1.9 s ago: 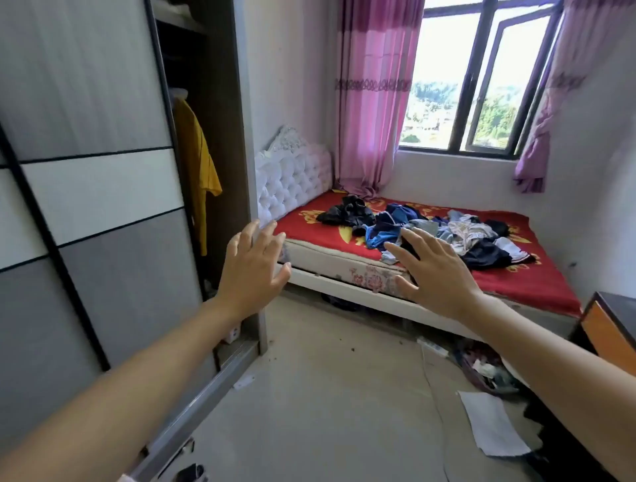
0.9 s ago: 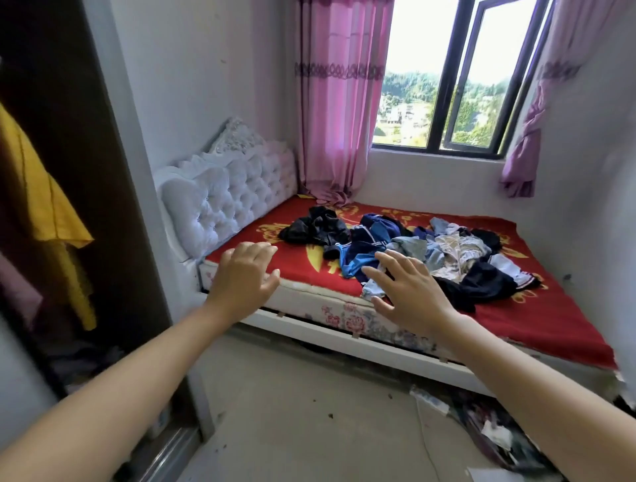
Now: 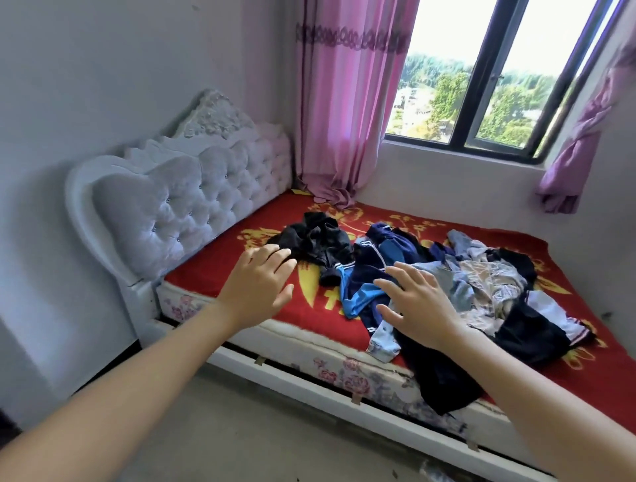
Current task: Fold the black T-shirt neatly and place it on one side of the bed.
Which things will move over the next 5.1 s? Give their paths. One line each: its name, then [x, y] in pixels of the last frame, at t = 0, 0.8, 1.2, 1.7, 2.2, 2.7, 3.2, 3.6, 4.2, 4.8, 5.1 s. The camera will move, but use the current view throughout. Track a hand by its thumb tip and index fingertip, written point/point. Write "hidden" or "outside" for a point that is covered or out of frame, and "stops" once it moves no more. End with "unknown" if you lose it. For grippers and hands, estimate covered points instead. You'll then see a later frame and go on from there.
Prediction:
black T-shirt: [437, 370] [437, 370] [437, 370] [437, 370] [437, 370] [437, 370] [437, 370] [441, 355] [390, 238] [325, 234] [332, 268]
left hand: [288, 285]/[284, 270] [308, 232]/[304, 232] [331, 237]/[325, 243] [346, 249]/[346, 247] [384, 255]/[383, 254] [393, 247]/[388, 250] [394, 271]/[389, 271] [398, 265]/[394, 265] [386, 222]/[386, 221] [315, 202]/[315, 201] [301, 247]/[300, 248]
right hand: [379, 304]/[380, 288] [366, 263]/[369, 263] [374, 266]/[376, 272] [386, 292]/[390, 293] [414, 279]/[418, 277] [433, 270]/[440, 267] [407, 290]/[411, 287] [426, 288]/[423, 287] [404, 201]/[402, 197] [372, 203]/[374, 203] [376, 247]/[378, 248]

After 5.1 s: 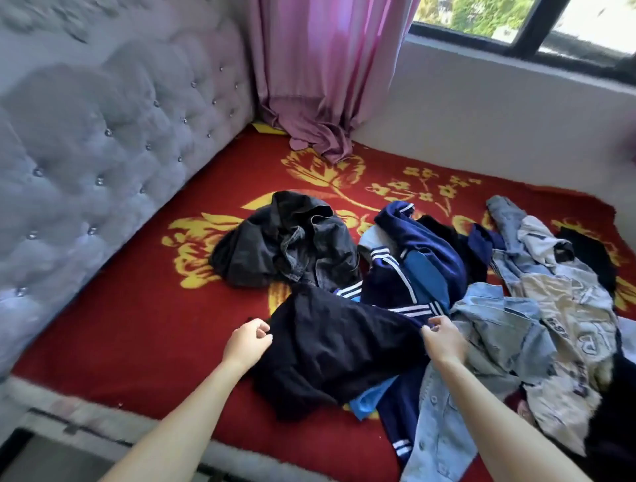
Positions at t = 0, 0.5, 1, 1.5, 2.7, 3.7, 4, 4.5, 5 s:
black T-shirt: [333, 348] [323, 341] [322, 339] [320, 340] [340, 242] [336, 227] [317, 259] [292, 295] [331, 240]
left hand: [269, 337]/[267, 332] [281, 361]/[280, 359] [279, 362]/[272, 345] [278, 352]/[275, 354] [260, 136]/[260, 135] [130, 86]/[139, 87] [162, 138]/[166, 139] [170, 181]/[174, 178] [109, 143]/[118, 139]
right hand: [425, 330]/[427, 324] [363, 350]/[363, 342] [325, 409]/[321, 373] [331, 355]/[333, 359] [476, 171]/[480, 175] [555, 140]/[559, 143] [473, 220]/[478, 220] [427, 284]/[422, 274] [528, 166]/[526, 154]

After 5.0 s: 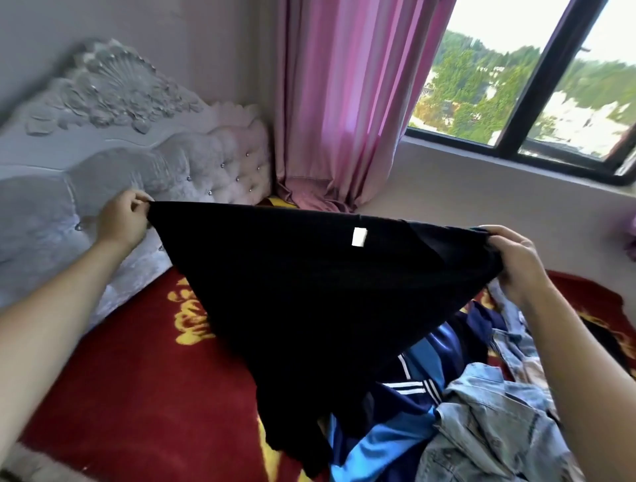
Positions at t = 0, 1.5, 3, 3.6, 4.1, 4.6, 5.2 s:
black T-shirt: [313, 298] [247, 333] [184, 424] [187, 417] [203, 359] [173, 395] [168, 408]
left hand: [143, 207]/[151, 204] [196, 191]/[202, 192] [91, 375]/[83, 367] [280, 408]/[280, 378] [187, 305]/[190, 300] [180, 377]/[155, 373] [105, 442]/[109, 433]
right hand: [478, 243]/[468, 233] [287, 281]/[289, 285] [288, 422]/[291, 419] [313, 407]/[324, 387] [293, 299]/[298, 282] [229, 398]/[245, 386] [226, 411]/[244, 400]

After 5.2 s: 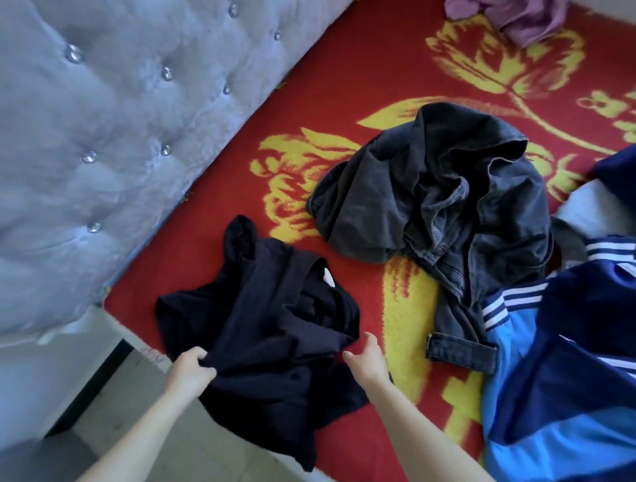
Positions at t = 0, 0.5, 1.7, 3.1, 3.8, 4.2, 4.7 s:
black T-shirt: [273, 338] [268, 352] hidden hidden outside [600, 421] [526, 349]
left hand: [209, 374]/[211, 368] [193, 393]/[201, 379] unknown
right hand: [345, 351]/[365, 331] [337, 335]/[335, 332] unknown

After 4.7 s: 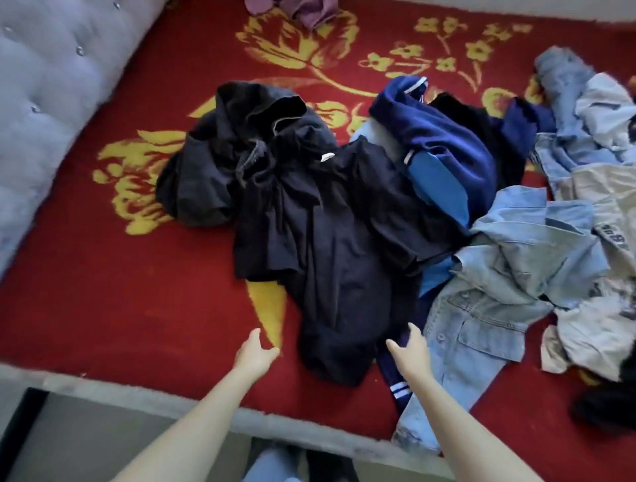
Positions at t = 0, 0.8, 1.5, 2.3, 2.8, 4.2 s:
black T-shirt: [338, 248] [348, 260] [350, 291] [365, 287] [373, 289] [368, 328]
left hand: [277, 349]/[255, 329] [300, 361]/[296, 353] [275, 391]/[261, 370] [326, 399]/[312, 371] [329, 401]/[331, 408] outside
right hand: [386, 343]/[404, 328] [438, 327]/[445, 342] [433, 430]/[472, 421] [496, 417]/[508, 402] [492, 428]/[494, 431] [560, 479]/[540, 448]

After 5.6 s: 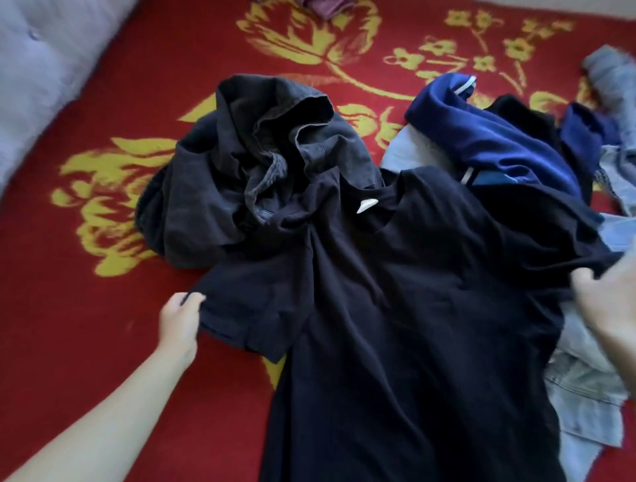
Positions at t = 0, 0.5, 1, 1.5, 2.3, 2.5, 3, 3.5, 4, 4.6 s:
black T-shirt: [412, 328] [403, 333] [405, 336] [428, 343] [429, 344] [433, 347] [434, 346] [417, 344] [401, 316] [415, 303]
left hand: [204, 296]/[205, 301] [138, 305]/[144, 302] [191, 318]/[163, 292] [380, 284]/[370, 226] [331, 346]/[341, 327] [331, 353]/[338, 362] [328, 354]/[336, 368] [331, 317]/[330, 317] [302, 216]/[293, 187] [307, 204]/[303, 197]
right hand: [583, 260]/[623, 236] [348, 326]/[353, 288] [344, 338]/[349, 299] [444, 302]/[454, 285] [597, 279]/[609, 288] [584, 251]/[595, 270] [532, 267]/[530, 273] [463, 301]/[463, 287] [430, 202]/[436, 183] [491, 192]/[509, 179]

